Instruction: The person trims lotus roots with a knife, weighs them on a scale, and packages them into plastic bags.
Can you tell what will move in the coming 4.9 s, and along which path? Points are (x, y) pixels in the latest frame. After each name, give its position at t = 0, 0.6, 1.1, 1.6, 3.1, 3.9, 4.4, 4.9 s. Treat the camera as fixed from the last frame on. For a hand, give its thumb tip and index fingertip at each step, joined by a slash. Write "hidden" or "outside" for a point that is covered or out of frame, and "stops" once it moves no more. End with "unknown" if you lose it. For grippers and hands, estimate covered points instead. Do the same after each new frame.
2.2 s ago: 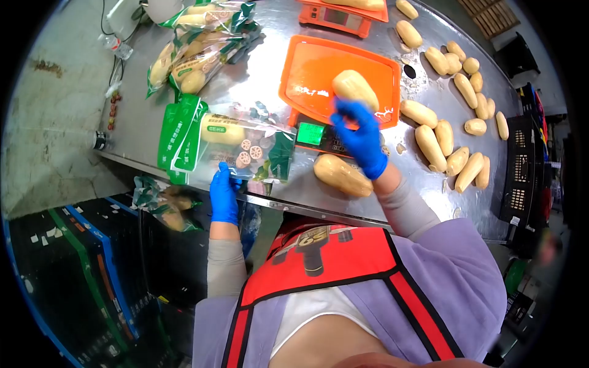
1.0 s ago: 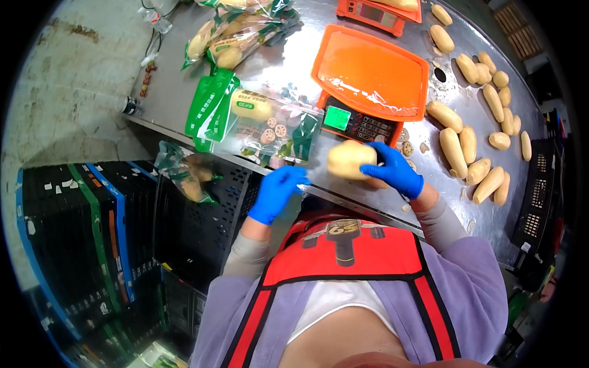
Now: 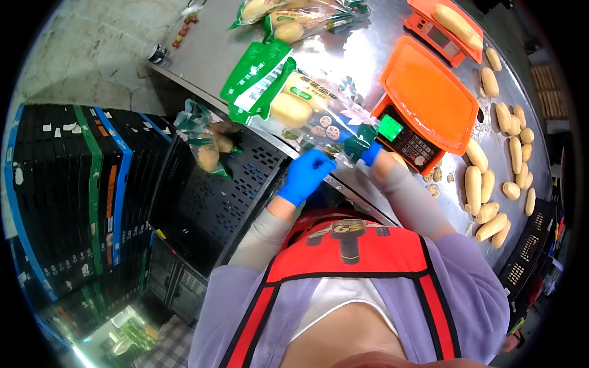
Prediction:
short thick peeled lotus root: (291, 109) (214, 114) (193, 179) hidden hidden hidden hidden hidden
clear and green plastic bag: (302, 109) (196, 100) (180, 176) (191, 161) (223, 183) stops
pale peeled lotus root: (306, 90) (218, 92) (189, 170) hidden hidden hidden hidden hidden
thick pinkish lotus root: (501, 234) (501, 234) (501, 234) (501, 234) (501, 234) (501, 234) (501, 232) (509, 219)
left hand: (329, 164)/(324, 159) (178, 123)/(181, 116) (178, 181)/(180, 182) (201, 153)/(186, 157) (320, 103)/(314, 87) (331, 122)/(326, 105) unknown
right hand: (334, 130)/(327, 121) (365, 157)/(346, 131) (358, 159)/(347, 144) (346, 157)/(336, 147) (464, 221)/(463, 214) (482, 224)/(489, 234) (495, 232)/(503, 242) (510, 236)/(506, 224)

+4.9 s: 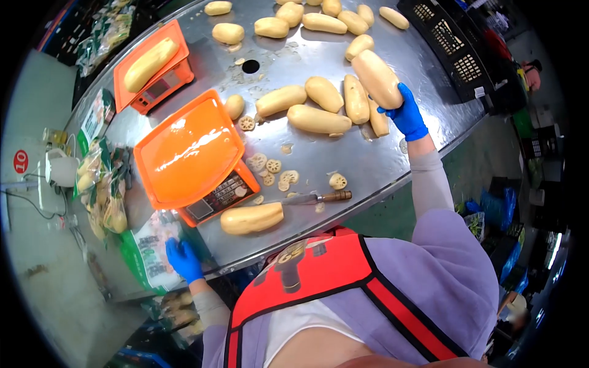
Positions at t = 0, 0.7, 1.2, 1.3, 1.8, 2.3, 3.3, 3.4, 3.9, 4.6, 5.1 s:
thick pinkish lotus root: (377, 79) (254, 194) (244, 181) (249, 181) (183, 151) (181, 140) stops
plump oval lotus root: (324, 94) (324, 94) (324, 94) (324, 94) (324, 94) (324, 94) (324, 94) (324, 94) (320, 91) (306, 93) (284, 144)
left hand: (182, 245)/(171, 240) (241, 210)/(244, 183) (235, 214)/(228, 180) (226, 203)/(225, 179) (196, 210)/(195, 194) (172, 250)/(160, 246) (188, 256)/(174, 252) stops
right hand: (399, 87)/(383, 84) (285, 198)/(241, 176) (250, 206)/(238, 158) (252, 211)/(241, 155) (193, 169)/(168, 133) (227, 112)/(230, 85) (274, 213)/(260, 190) (286, 174)/(282, 152) (316, 91)/(325, 77) (315, 90)/(300, 89) (286, 157)/(276, 130)

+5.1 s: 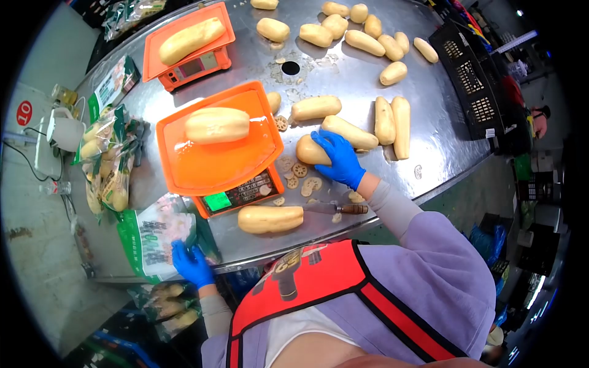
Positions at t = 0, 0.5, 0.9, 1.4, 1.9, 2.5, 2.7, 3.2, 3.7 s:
elongated peeled lotus root: (364, 43) (364, 43) (362, 42) (355, 50) (347, 95) (358, 109) stops
left hand: (193, 249)/(178, 241) (192, 249)/(179, 242) (192, 249)/(178, 241) (191, 249)/(176, 242) (192, 248)/(177, 242) (188, 248)/(176, 242) (184, 246)/(170, 239) (335, 168)/(322, 152) (342, 174)/(326, 162)
right hand: (317, 164)/(314, 136) (327, 137)/(328, 111) (366, 51)/(377, 36) (355, 60)/(358, 45) (350, 108)/(350, 83) (399, 132)/(418, 123) (397, 129)/(411, 118) (407, 127)/(403, 110) (426, 59)/(436, 50)

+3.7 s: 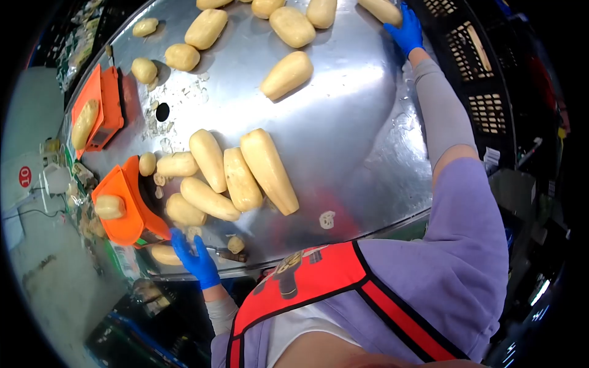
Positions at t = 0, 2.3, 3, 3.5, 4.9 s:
slender pale lotus root: (381, 9) (244, 107) stops
small rounded lotus root: hidden (239, 56) (236, 73) stops
barrel-shaped lotus root: (206, 29) (206, 29) hidden hidden (201, 116)
short ridged lotus root: (182, 57) (182, 57) (182, 57) hidden (168, 113)
right hand: (385, 23)/(404, 7) (244, 69)/(234, 36) unknown

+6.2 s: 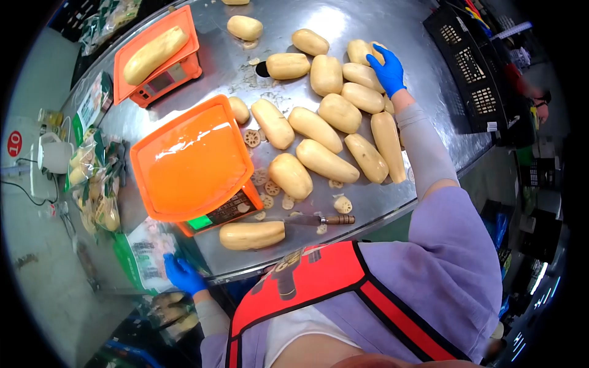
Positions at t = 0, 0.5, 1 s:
right hand: (367, 56)/(375, 45) (308, 70)/(325, 45) (317, 73)/(330, 40)

